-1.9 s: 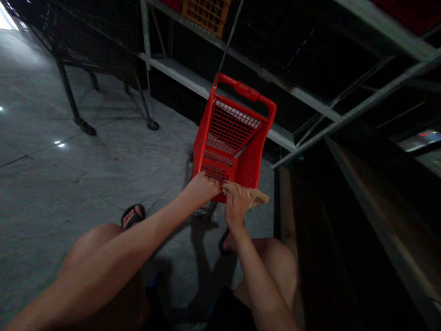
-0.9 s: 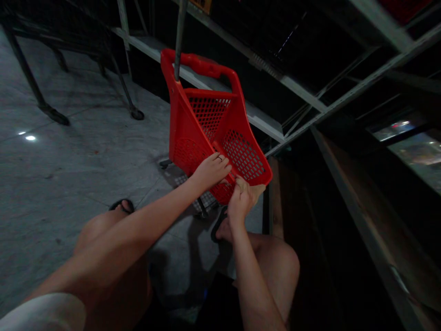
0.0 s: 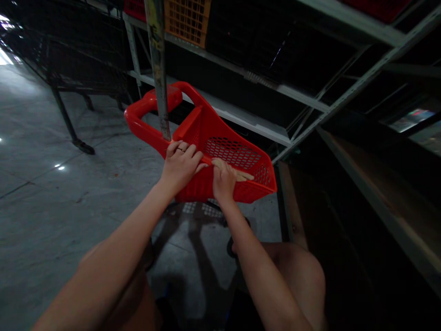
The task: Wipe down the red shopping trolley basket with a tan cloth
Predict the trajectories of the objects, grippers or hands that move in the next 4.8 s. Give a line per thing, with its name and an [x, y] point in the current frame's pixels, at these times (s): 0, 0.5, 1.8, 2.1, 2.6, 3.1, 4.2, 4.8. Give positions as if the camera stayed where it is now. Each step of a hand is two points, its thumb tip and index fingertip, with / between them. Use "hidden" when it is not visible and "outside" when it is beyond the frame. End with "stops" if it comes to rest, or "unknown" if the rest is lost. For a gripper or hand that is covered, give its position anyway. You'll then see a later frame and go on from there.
small red shopping trolley: [210, 158] [206, 160] [206, 165] [205, 160] [205, 158] [190, 145] [182, 140] [183, 143]
tan cloth: [240, 175] hidden [233, 182] [223, 183] [251, 199] [218, 190] [222, 193] [218, 194]
left hand: [204, 163]/[200, 158] [179, 157]/[170, 120] [194, 178]/[210, 163] [198, 175]/[206, 166] [212, 183]/[209, 169] [197, 178]/[196, 164] [203, 189]/[207, 177] [207, 189]/[211, 186]

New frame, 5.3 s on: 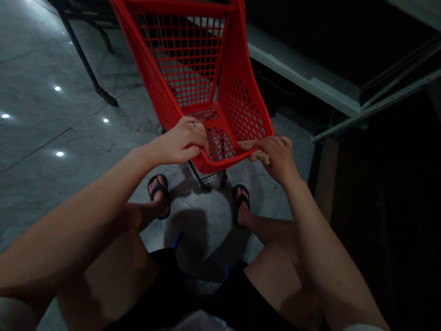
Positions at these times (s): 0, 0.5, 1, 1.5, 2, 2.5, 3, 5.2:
small red shopping trolley: [201, 97] [196, 95] [217, 89] [239, 89] [257, 90] [258, 94] [262, 97] [262, 104]
tan cloth: [256, 153] [222, 166] [237, 162] [257, 123] [261, 134] [220, 169] [274, 133] hidden
left hand: [199, 149]/[204, 158] [225, 177]/[214, 162] [223, 173]/[211, 157] [234, 146]/[231, 146] [234, 139]/[228, 147] [228, 136]/[216, 151] [234, 148]/[222, 159] [227, 156]/[225, 152]
right hand: [258, 151]/[251, 146] [218, 166]/[220, 161] [242, 163]/[232, 155] [257, 137]/[264, 130] [254, 137]/[261, 131] [217, 167]/[219, 161] [267, 131]/[269, 130] unknown

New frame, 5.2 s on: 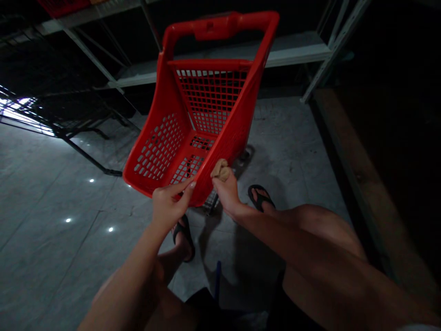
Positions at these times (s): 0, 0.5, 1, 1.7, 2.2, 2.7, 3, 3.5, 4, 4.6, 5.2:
small red shopping trolley: [198, 124] [198, 122] [192, 125] [186, 119] [181, 116] [170, 115] [165, 115] [138, 130] [140, 138] [134, 163] [122, 175]
tan cloth: hidden [236, 146] [218, 175] [231, 178] [230, 155] [224, 154] [212, 171] [217, 191] [162, 165] [196, 198] [147, 204]
left hand: [193, 184]/[196, 178] [194, 186]/[199, 175] [170, 196]/[171, 190] [204, 168]/[203, 166] [187, 161]/[188, 158] [192, 161]/[199, 152] [194, 163]/[201, 153] [219, 197]/[218, 163] [155, 168]/[144, 164] [202, 206]/[183, 190] [158, 221]/[133, 200]

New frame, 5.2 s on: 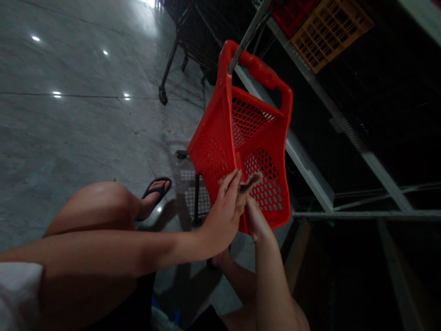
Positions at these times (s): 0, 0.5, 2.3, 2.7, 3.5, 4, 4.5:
small red shopping trolley: [241, 149] [234, 154] [232, 160] [233, 152] [236, 178] [252, 237] [257, 246]
tan cloth: [248, 188] [223, 120] [227, 185] [229, 167] [205, 183] [195, 218] [224, 219]
left hand: [236, 200]/[241, 173] [221, 120]/[220, 93] unknown
right hand: [241, 188]/[232, 185] [229, 191]/[219, 185] [240, 202]/[235, 194] [227, 166]/[228, 165] [206, 193]/[202, 183] [185, 226]/[178, 216] [224, 227]/[224, 217]

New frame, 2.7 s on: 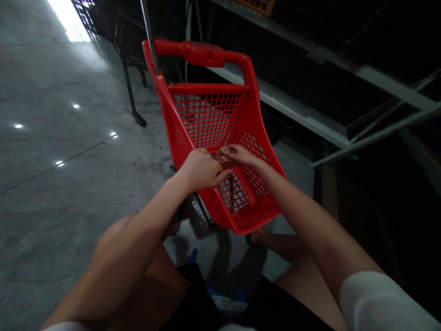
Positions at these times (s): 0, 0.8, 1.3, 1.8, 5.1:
small red shopping trolley: [215, 143] [226, 164] [260, 208] [267, 214] [266, 228]
tan cloth: [223, 155] [210, 179] [215, 213] [242, 202] hidden
left hand: [231, 171]/[214, 174] [214, 145]/[205, 149] [249, 196]/[227, 197] [239, 205]/[223, 211] [243, 329]/[218, 315]
right hand: [222, 155]/[222, 154] [215, 188]/[208, 181] [209, 224]/[200, 218] [245, 209]/[241, 200] [209, 269]/[209, 267]

